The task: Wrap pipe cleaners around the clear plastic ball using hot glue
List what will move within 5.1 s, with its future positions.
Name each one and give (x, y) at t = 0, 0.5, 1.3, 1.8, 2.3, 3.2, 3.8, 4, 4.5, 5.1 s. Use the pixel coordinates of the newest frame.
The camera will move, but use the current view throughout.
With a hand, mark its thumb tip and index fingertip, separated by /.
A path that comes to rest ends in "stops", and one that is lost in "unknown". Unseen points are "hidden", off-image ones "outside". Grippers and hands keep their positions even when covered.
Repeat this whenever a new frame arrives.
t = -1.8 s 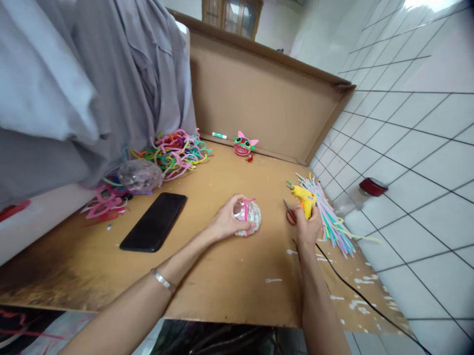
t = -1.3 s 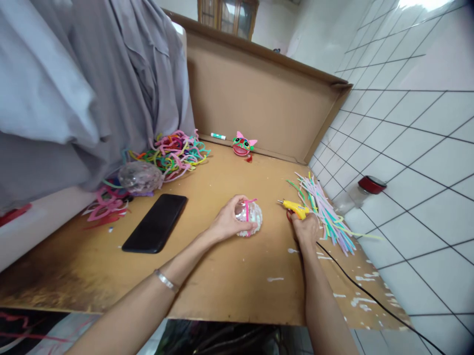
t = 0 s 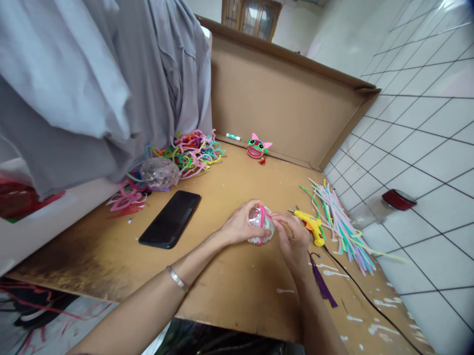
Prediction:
left hand: (266, 234)/(263, 210) (267, 235)/(263, 211) (269, 234)/(263, 208) (269, 232)/(263, 205) (270, 232)/(264, 209) (271, 233)/(267, 211) (271, 234)/(268, 213) (271, 234)/(269, 214) (269, 246)/(269, 212) (267, 246)/(268, 210)

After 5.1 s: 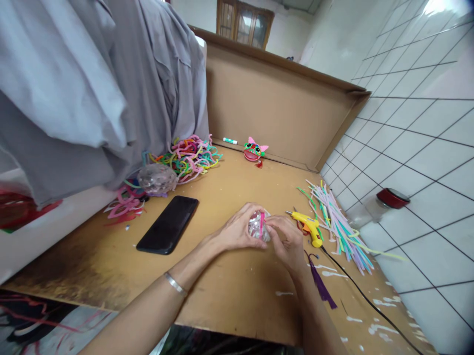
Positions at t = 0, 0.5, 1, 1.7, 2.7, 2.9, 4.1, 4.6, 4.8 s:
yellow hot glue gun: (309, 225) (309, 225) (309, 225) (309, 225) (309, 225) (309, 225) (314, 211) (298, 214) (297, 213)
right hand: (271, 227)/(264, 228) (271, 226)/(265, 227) (271, 227)/(265, 227) (271, 226)/(265, 227) (271, 225)/(265, 227) (268, 228)/(262, 226) (306, 220)/(312, 223) (298, 223)/(303, 229) (297, 224)/(303, 230)

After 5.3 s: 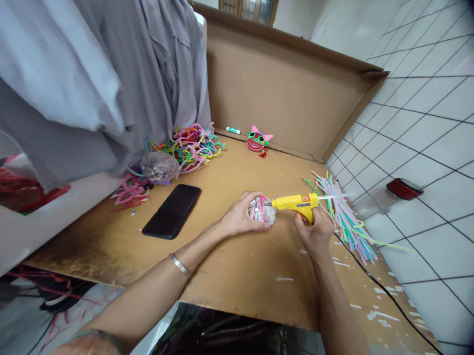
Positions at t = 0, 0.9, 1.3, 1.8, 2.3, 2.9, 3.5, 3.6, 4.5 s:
yellow hot glue gun: (299, 203) (299, 203) (299, 203) (300, 203) (301, 206) (303, 208) (311, 214) stops
left hand: (267, 228)/(264, 198) (267, 229)/(264, 197) (267, 228)/(264, 198) (267, 229)/(264, 198) (266, 229)/(264, 197) (269, 233)/(268, 202) (270, 233)/(271, 205) stops

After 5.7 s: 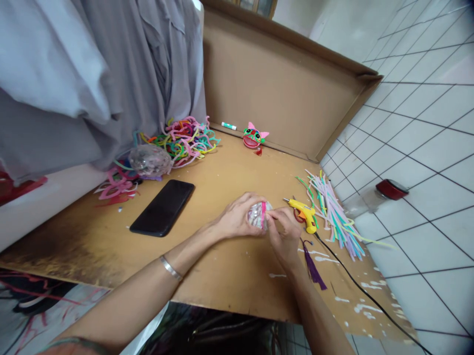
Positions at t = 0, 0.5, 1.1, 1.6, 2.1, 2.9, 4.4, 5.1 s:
yellow hot glue gun: (305, 212) (305, 212) (305, 212) (305, 212) (303, 208) (304, 199) (308, 215) (308, 215)
left hand: (262, 231)/(267, 205) (262, 231)/(268, 202) (265, 232)/(268, 208) (263, 229)/(265, 205) (263, 220)/(258, 198) (263, 220)/(258, 198) (265, 229)/(269, 207) (264, 229)/(270, 207)
right hand: (270, 215)/(264, 218) (270, 216)/(263, 216) (272, 215)/(265, 215) (271, 215)/(265, 212) (296, 211)/(310, 218) (299, 207)/(310, 205) (272, 213)/(266, 216) (271, 213)/(267, 215)

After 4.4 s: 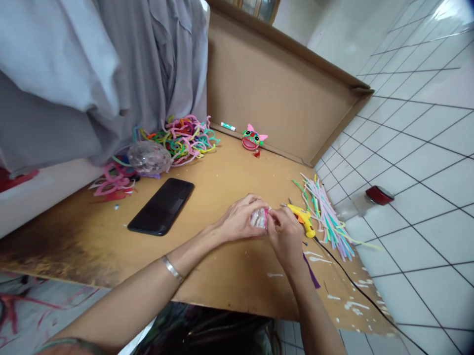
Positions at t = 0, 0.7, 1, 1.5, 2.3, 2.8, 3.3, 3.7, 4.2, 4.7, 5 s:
right hand: (271, 215)/(266, 217) (270, 215)/(266, 217) (269, 215)/(266, 216) (272, 214)/(268, 218) (272, 221)/(265, 219) (271, 222)/(264, 216) (272, 226)/(270, 208) (271, 227)/(263, 213) stops

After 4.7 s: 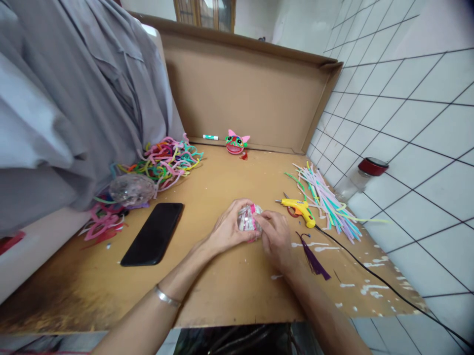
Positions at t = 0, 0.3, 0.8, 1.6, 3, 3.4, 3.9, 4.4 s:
clear plastic ball wrapped with pink and white pipe cleaners: (250, 221) (250, 221) (250, 221) (250, 220) (247, 212) (243, 208) (261, 226) (262, 228)
left hand: (260, 234)/(253, 206) (259, 235)/(256, 211) (259, 234)/(257, 213) (258, 235)/(257, 215) (254, 222)/(245, 205) (242, 205)/(234, 196) (263, 248)/(265, 236) (269, 253)/(268, 235)
right hand: (265, 227)/(252, 218) (265, 227)/(252, 217) (265, 227)/(253, 217) (265, 230)/(253, 217) (264, 226)/(266, 206) (268, 224)/(259, 215) (277, 213)/(269, 205) (274, 218)/(264, 210)

